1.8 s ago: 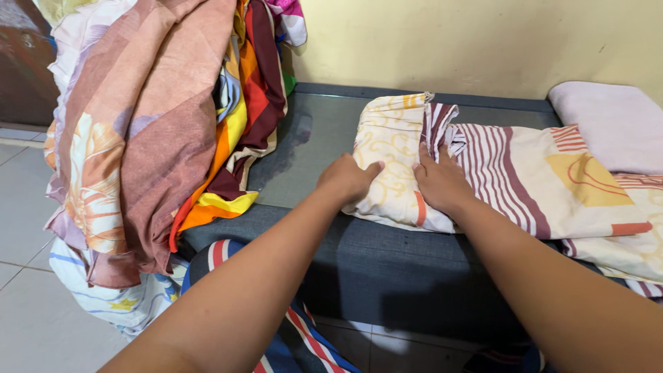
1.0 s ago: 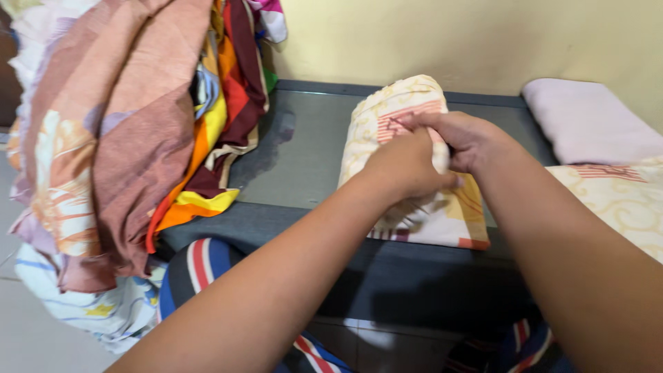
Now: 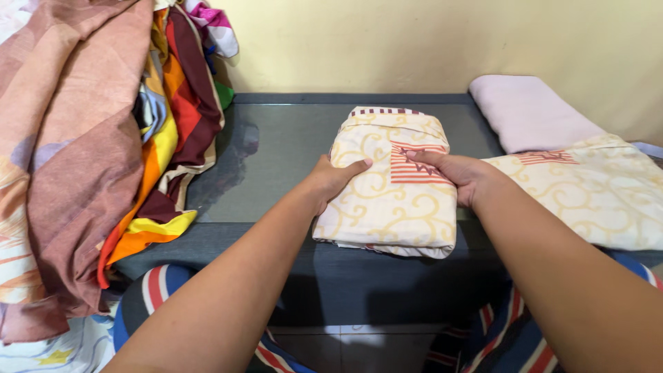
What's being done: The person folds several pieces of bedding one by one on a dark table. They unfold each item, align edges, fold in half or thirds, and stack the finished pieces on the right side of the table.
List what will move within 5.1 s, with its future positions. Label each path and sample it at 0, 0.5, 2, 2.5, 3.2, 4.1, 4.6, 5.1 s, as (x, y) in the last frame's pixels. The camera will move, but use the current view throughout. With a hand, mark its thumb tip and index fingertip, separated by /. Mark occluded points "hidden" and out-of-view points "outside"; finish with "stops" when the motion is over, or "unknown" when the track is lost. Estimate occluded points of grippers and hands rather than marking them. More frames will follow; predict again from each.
cream swirl-patterned pillowcase with maroon stripes: (390, 182) hidden outside outside (597, 235) stops
pink and lilac floral pillowcase: (67, 166) (67, 166) (67, 166) (67, 166) (67, 166) (43, 139) (143, 104) (333, 184)
left hand: (371, 159)/(345, 162) (491, 82)/(481, 101) (577, 195)/(496, 126) (566, 203)/(535, 149) (472, 205)/(442, 157) (8, 111)/outside outside (301, 78)/(301, 91)
right hand: (409, 155)/(400, 164) (617, 84)/(597, 80) (626, 137)/(649, 125) (604, 159)/(633, 151) (551, 145)/(580, 118) (336, 159)/(338, 146) (342, 56)/(304, 87) (415, 67)/(396, 36)

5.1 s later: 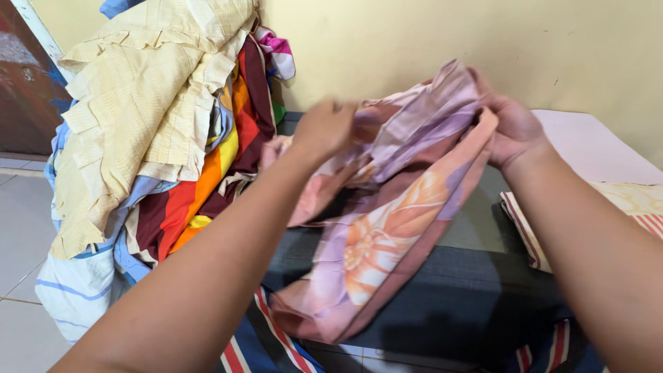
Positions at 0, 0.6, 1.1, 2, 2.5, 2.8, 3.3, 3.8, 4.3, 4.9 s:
pink and lilac floral pillowcase: (388, 197) (401, 181) (428, 197) (417, 92) (408, 140) (384, 179) (397, 146) (412, 202) (444, 46) (368, 165)
left hand: (362, 101)/(359, 113) (390, 83)/(397, 113) (403, 113)/(377, 100) (289, 19)/outside (211, 39)/(209, 36) (214, 74)/(210, 75) (237, 66)/(241, 77) (326, 166)/(320, 154) (274, 24)/(262, 6) (248, 98)/(249, 99)
right hand: (471, 98)/(454, 69) (492, 80)/(455, 87) (470, 76)/(456, 84) (623, 30)/(624, 23) (539, 99)/(583, 65) (443, 206)/(464, 210) (509, 103)/(495, 117) (485, 215)/(490, 201) (583, 36)/(586, 23) (504, 227)/(501, 237)

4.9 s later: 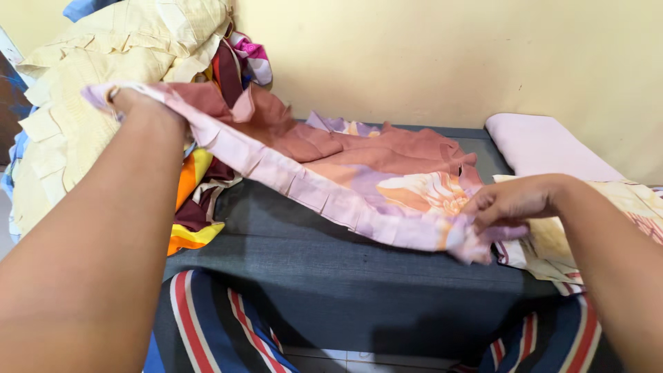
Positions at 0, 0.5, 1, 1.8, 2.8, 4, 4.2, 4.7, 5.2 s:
pink and lilac floral pillowcase: (342, 171) (382, 176) (387, 203) (375, 208) (380, 223) (379, 217) (379, 215) (369, 163) (367, 161)
left hand: (222, 105)/(223, 107) (404, 124)/(421, 116) (384, 193)/(393, 161) (305, 149)/(301, 157) (297, 142)/(285, 147) (296, 141)/(273, 133) (297, 152)/(278, 150) (308, 128)/(282, 101) (325, 187)/(302, 164)
right hand: (473, 228)/(471, 237) (481, 141)/(458, 163) (459, 213)/(462, 218) (410, 144)/(414, 143) (425, 162)/(435, 158) (415, 155)/(441, 150) (423, 160)/(439, 162) (430, 125)/(436, 121) (445, 184)/(452, 192)

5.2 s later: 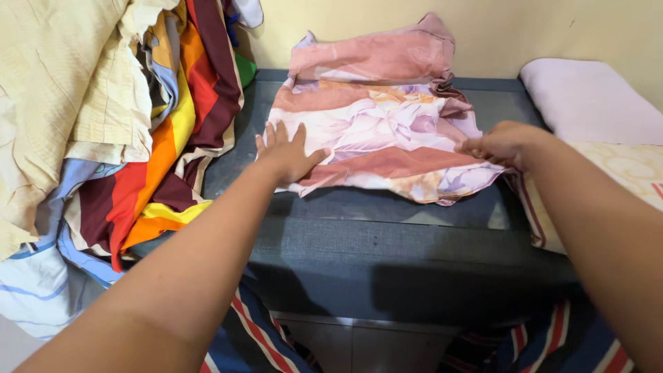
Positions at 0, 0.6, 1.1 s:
left hand: (329, 152)/(301, 124) (282, 150)/(266, 162) (305, 113)/(283, 76)
right hand: (468, 146)/(475, 155) (463, 166)/(466, 173) (516, 89)/(498, 84)

